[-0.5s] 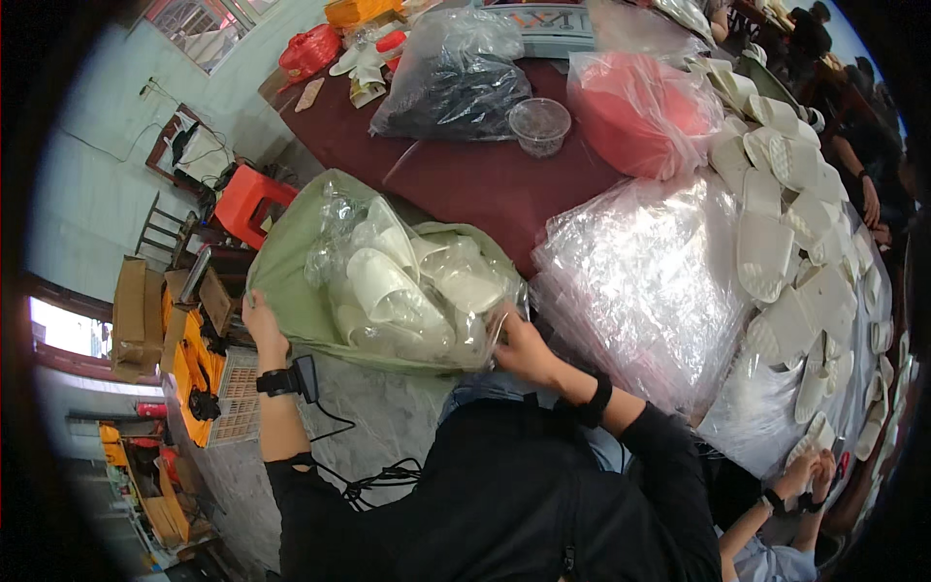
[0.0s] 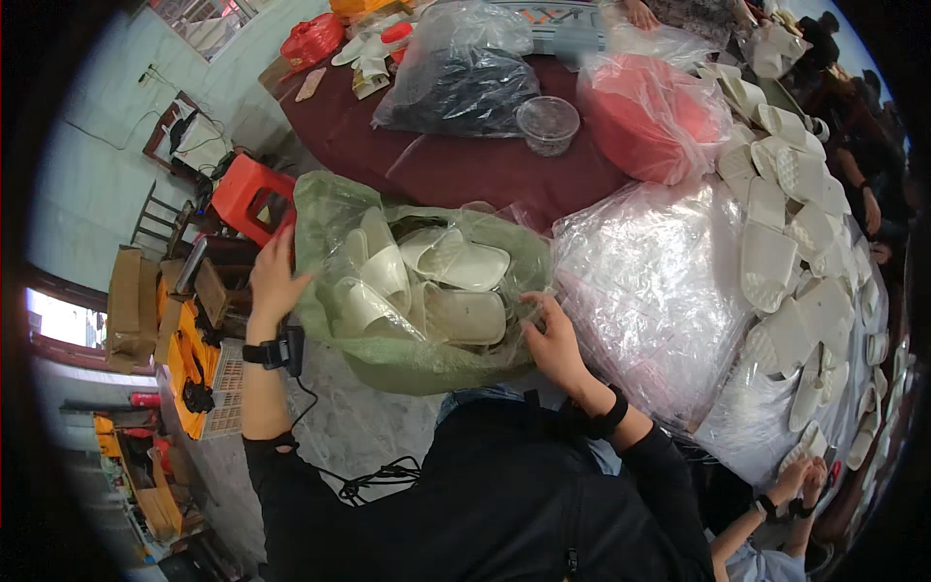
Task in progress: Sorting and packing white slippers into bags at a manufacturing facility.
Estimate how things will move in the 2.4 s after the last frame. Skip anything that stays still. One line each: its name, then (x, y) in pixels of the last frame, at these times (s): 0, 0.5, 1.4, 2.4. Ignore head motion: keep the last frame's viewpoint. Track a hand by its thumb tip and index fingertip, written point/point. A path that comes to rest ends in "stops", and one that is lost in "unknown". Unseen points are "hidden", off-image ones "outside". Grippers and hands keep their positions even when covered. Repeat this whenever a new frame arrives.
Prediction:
green woven sack: (415, 291) (387, 278) (482, 336) (421, 287)
left hand: (305, 274)/(291, 238) (463, 323)/(465, 304) (556, 305)/(570, 259) (595, 322)/(614, 287)
right hand: (525, 327)/(523, 297) (517, 329)/(517, 293) (546, 361)/(551, 329) (766, 329)/(784, 322)

